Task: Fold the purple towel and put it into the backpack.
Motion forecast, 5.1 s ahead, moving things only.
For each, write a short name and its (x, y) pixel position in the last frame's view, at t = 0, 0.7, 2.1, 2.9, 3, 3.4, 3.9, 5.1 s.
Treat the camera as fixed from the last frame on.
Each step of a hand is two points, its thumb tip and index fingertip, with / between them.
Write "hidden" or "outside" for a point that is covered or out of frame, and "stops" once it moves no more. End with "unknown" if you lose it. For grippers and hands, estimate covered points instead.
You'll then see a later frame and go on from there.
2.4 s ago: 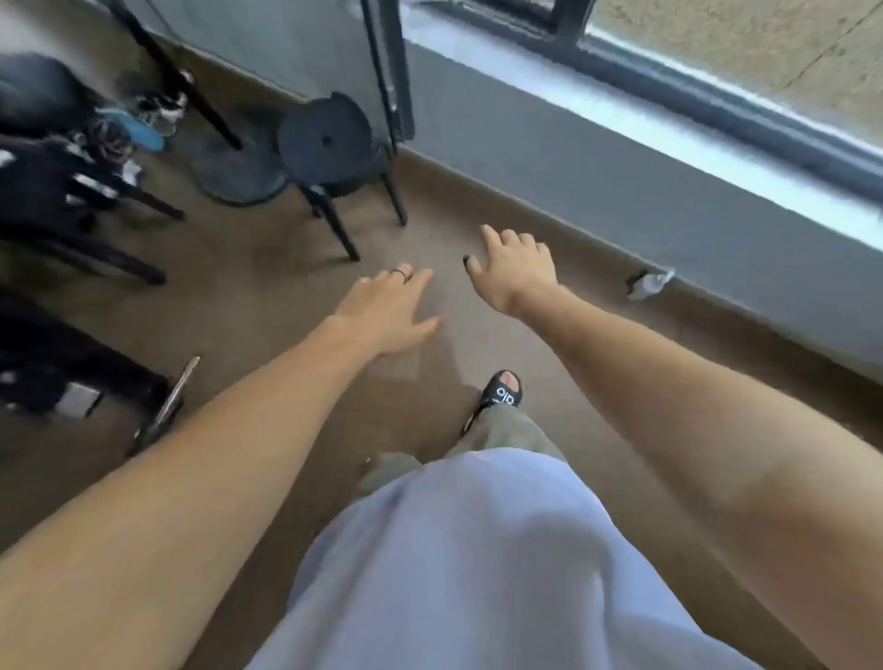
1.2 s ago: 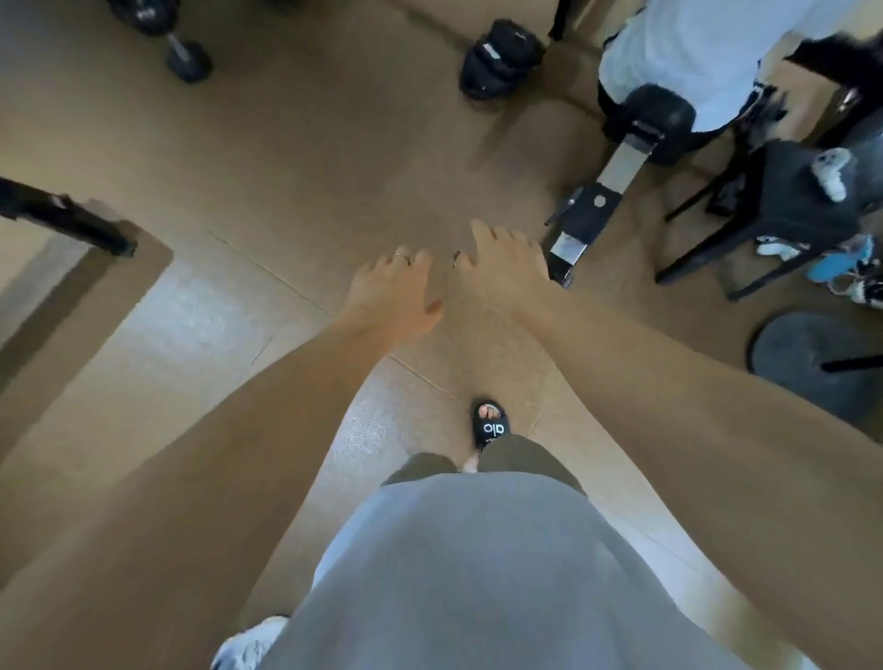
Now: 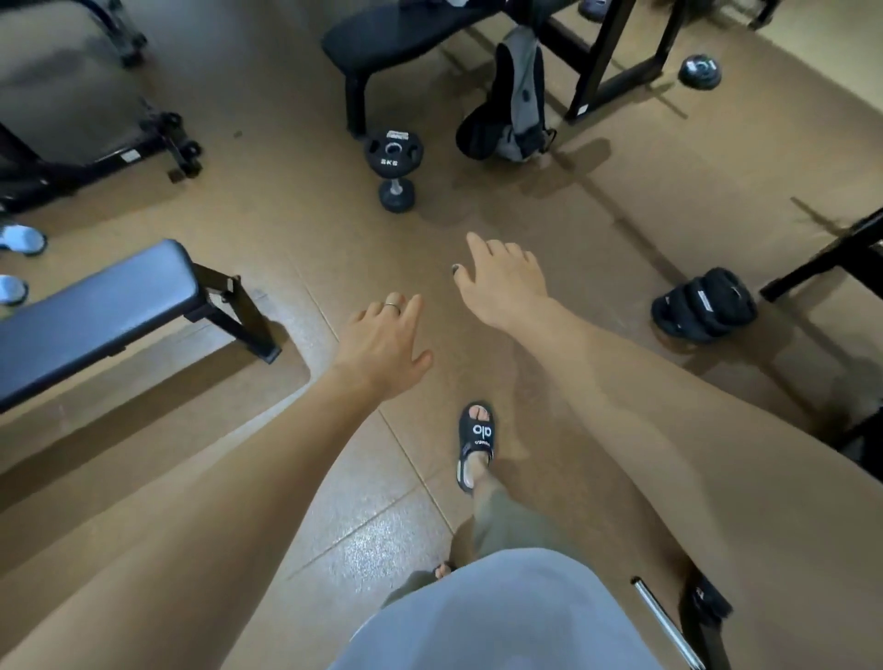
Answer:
purple towel: hidden outside outside outside outside (399, 8) (398, 24) (390, 3)
left hand: (436, 346)/(419, 293) (387, 47)/(377, 21) outside (403, 13)/outside (401, 15)/outside (404, 16)/(403, 0) (395, 12)/(388, 13) outside
right hand: (461, 263)/(475, 233) (409, 11)/(422, 1) outside outside (417, 3)/(420, 2) (402, 6)/(403, 7) (404, 7)/(401, 6) outside

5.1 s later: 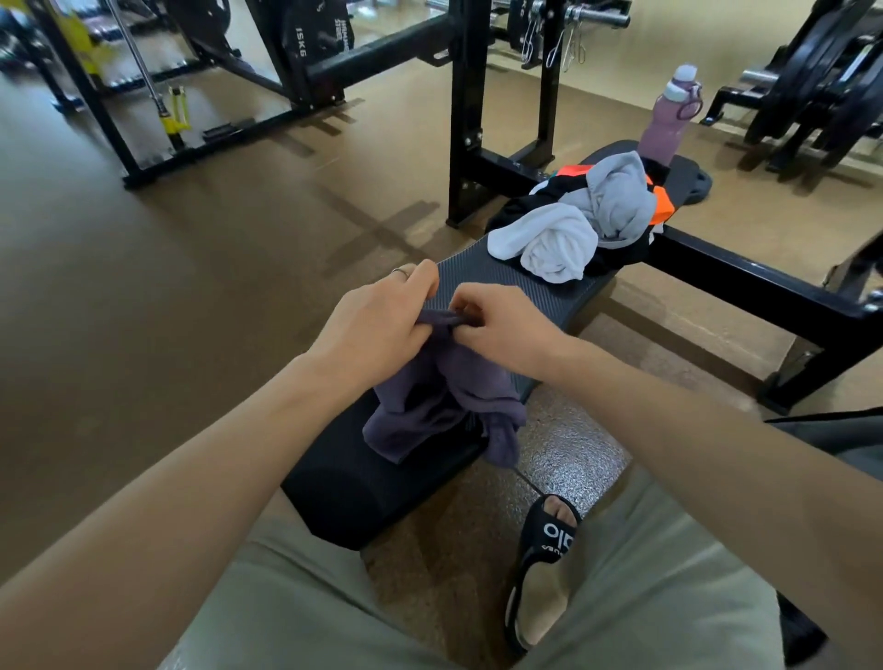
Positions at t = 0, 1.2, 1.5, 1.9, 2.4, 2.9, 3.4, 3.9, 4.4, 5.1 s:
purple towel: (441, 391) (448, 402) (443, 408) (436, 347) (436, 323) (424, 330) (426, 321) (399, 309) (393, 320) (372, 409)
left hand: (425, 313)/(424, 297) (423, 309)/(427, 328) (442, 290)/(418, 301) (404, 326)/(399, 348) (397, 335)/(381, 333) (371, 339)/(359, 339) (348, 335)/(344, 333) (304, 312)/(289, 318) (308, 282)/(297, 279) (386, 293)/(375, 274)
right hand: (458, 330)/(458, 325) (466, 271)/(451, 262) (454, 261)/(435, 251) (498, 223)/(471, 214) (501, 205)/(497, 209) (502, 224)/(506, 230) (560, 214)/(532, 221) (563, 238)/(538, 237) (563, 246)/(554, 244) (414, 332)/(385, 299)

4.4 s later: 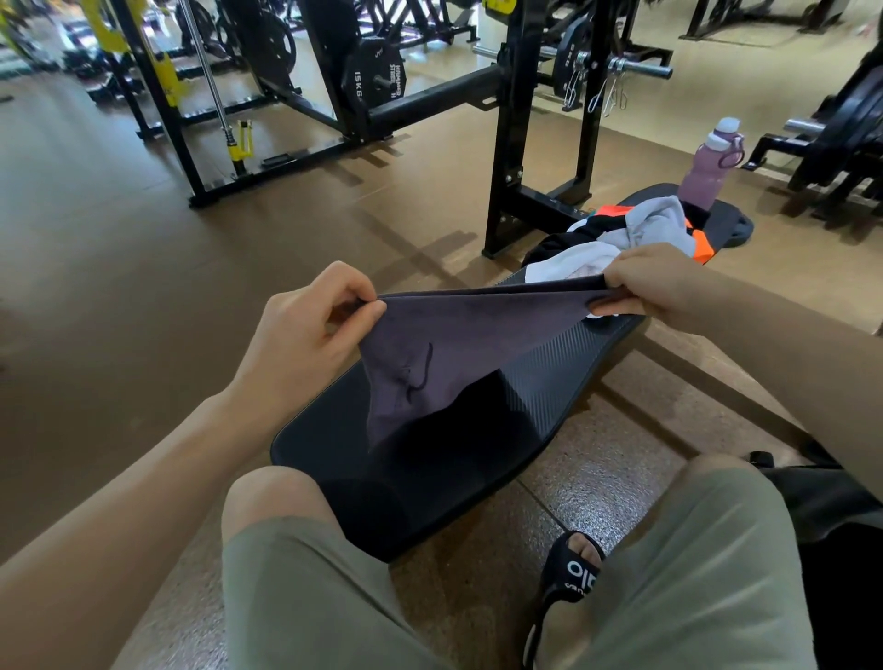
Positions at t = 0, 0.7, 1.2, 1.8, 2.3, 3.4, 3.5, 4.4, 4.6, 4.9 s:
purple towel: (444, 343) (426, 422) (469, 406) (478, 378) (486, 354) (442, 333) (443, 328) (438, 336) (418, 314) (408, 272)
left hand: (376, 304)/(367, 301) (446, 318)/(438, 300) (447, 343)/(436, 317) (427, 356)/(434, 346) (387, 376)/(380, 381) (330, 302)/(319, 299) (329, 302)/(314, 298) (320, 308)/(334, 302) (299, 269)/(306, 265) (298, 306)/(301, 301)
right hand: (604, 284)/(596, 281) (465, 354)/(442, 323) (476, 306)/(468, 303) (491, 279)/(481, 281) (534, 220)/(523, 218) (599, 258)/(586, 259) (599, 259)/(584, 259) (585, 257)/(566, 262) (543, 231)/(525, 232) (528, 241)/(515, 239)

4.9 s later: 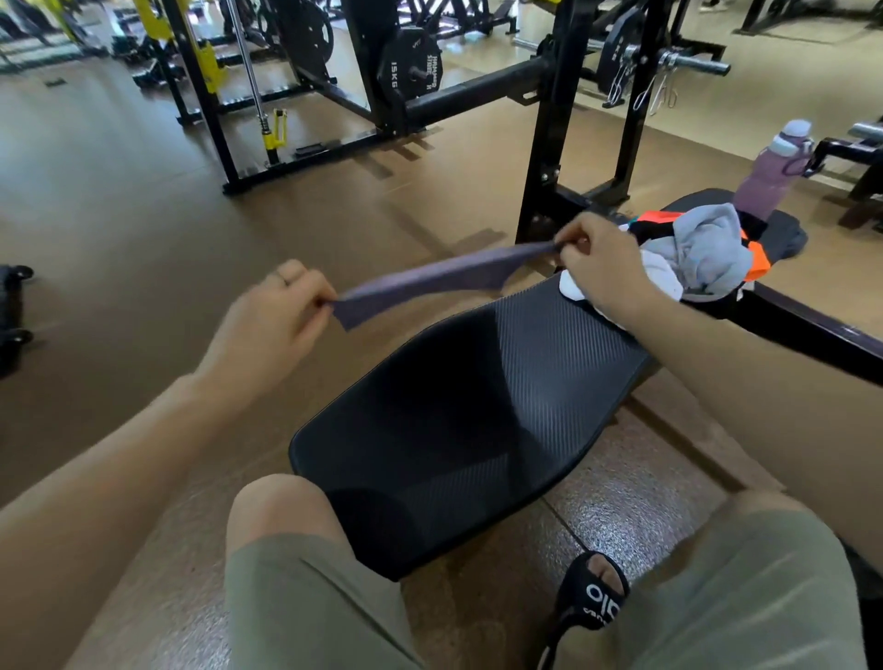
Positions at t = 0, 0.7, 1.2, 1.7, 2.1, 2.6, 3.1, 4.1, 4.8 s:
purple towel: (441, 276) (481, 400) (487, 396) (488, 397) (489, 395) (478, 403) (492, 392) (505, 390) (507, 396)
left hand: (324, 307)/(328, 303) (464, 519)/(465, 509) (454, 511)/(457, 497) (387, 384)/(359, 362) (382, 383)/(369, 373) (355, 382)/(364, 383) (379, 340)/(390, 338) (468, 306)/(466, 312) (473, 312)/(465, 313)
right hand: (572, 248)/(558, 245) (612, 450)/(596, 429) (490, 537)/(475, 514) (465, 549)/(441, 529) (462, 554)/(438, 532) (468, 546)/(467, 544) (537, 459)/(548, 454) (589, 402)/(592, 405) (588, 406)/(595, 406)

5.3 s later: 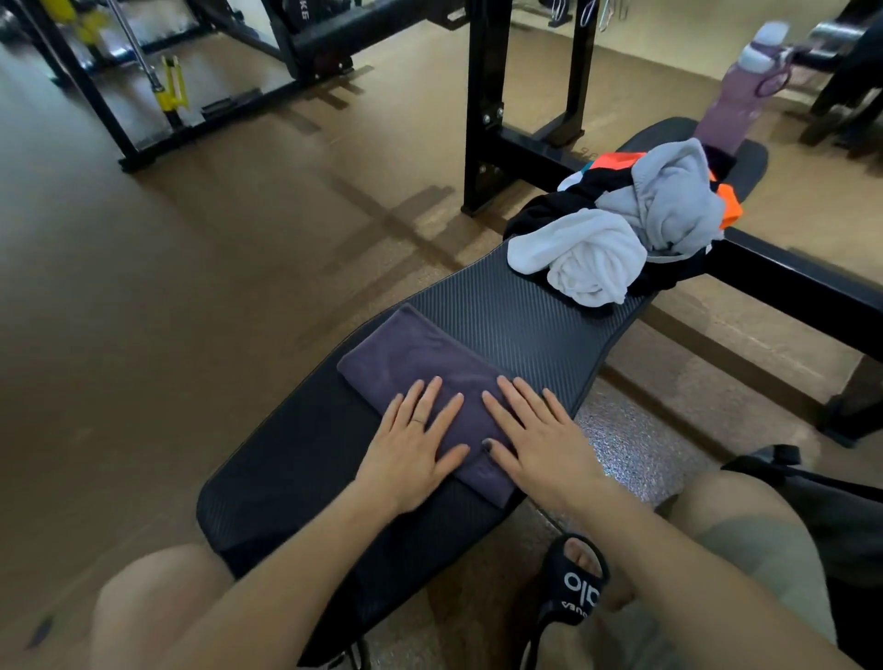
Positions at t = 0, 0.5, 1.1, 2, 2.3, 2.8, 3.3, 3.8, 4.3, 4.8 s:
purple towel: (441, 394) (439, 432) (436, 443) (432, 429) (434, 433) (432, 425) (432, 416) (431, 413) (431, 440) (432, 434)
left hand: (463, 445)/(455, 394) (454, 596)/(452, 512) (416, 523)/(430, 504) (396, 462)/(398, 474) (401, 475)/(403, 484) (392, 453)/(392, 466) (401, 488)/(421, 447) (413, 500)/(412, 468) (386, 451)/(389, 448) (396, 476)/(408, 440)
right hand: (490, 440)/(489, 394) (482, 569)/(475, 472) (512, 510)/(511, 514) (483, 441)/(497, 432) (498, 467)/(494, 455) (492, 434)/(501, 437) (503, 458)/(489, 445) (500, 495)/(468, 456) (480, 425)/(484, 428) (483, 460)/(471, 451)

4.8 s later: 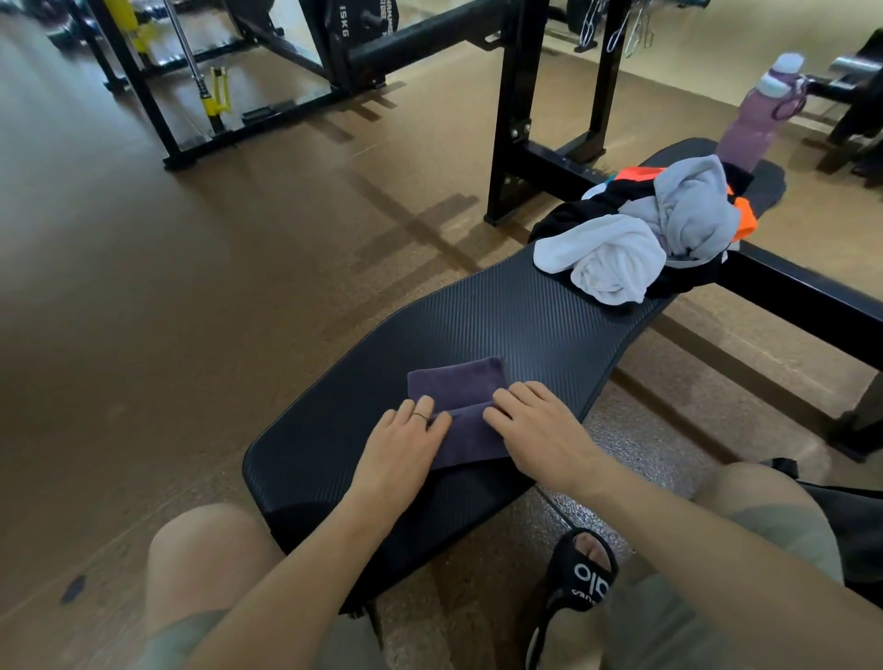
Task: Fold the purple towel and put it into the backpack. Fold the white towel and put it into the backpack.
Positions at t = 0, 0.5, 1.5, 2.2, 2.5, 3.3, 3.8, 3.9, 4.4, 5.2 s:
purple towel: (462, 407) (466, 410) (571, 421) outside hidden hidden hidden hidden hidden hidden
white towel: (608, 258) (608, 258) (608, 258) (608, 258) (608, 258) (608, 258) (603, 255) (598, 257) (599, 361) (676, 536)
left hand: (427, 445)/(439, 413) (435, 433)/(433, 420) (540, 420)/(536, 418) outside outside (648, 384)/(660, 343) (584, 352)/(570, 306) (589, 352)/(571, 300) (596, 379)/(576, 362) (619, 449)/(645, 405)
right hand: (509, 432)/(498, 424) (508, 415)/(507, 408) (616, 431)/(589, 362) outside (836, 614)/(820, 595) (727, 420)/(723, 403) (626, 276)/(645, 267) (625, 285)/(634, 279) (617, 401)/(635, 382) (701, 470)/(663, 447)

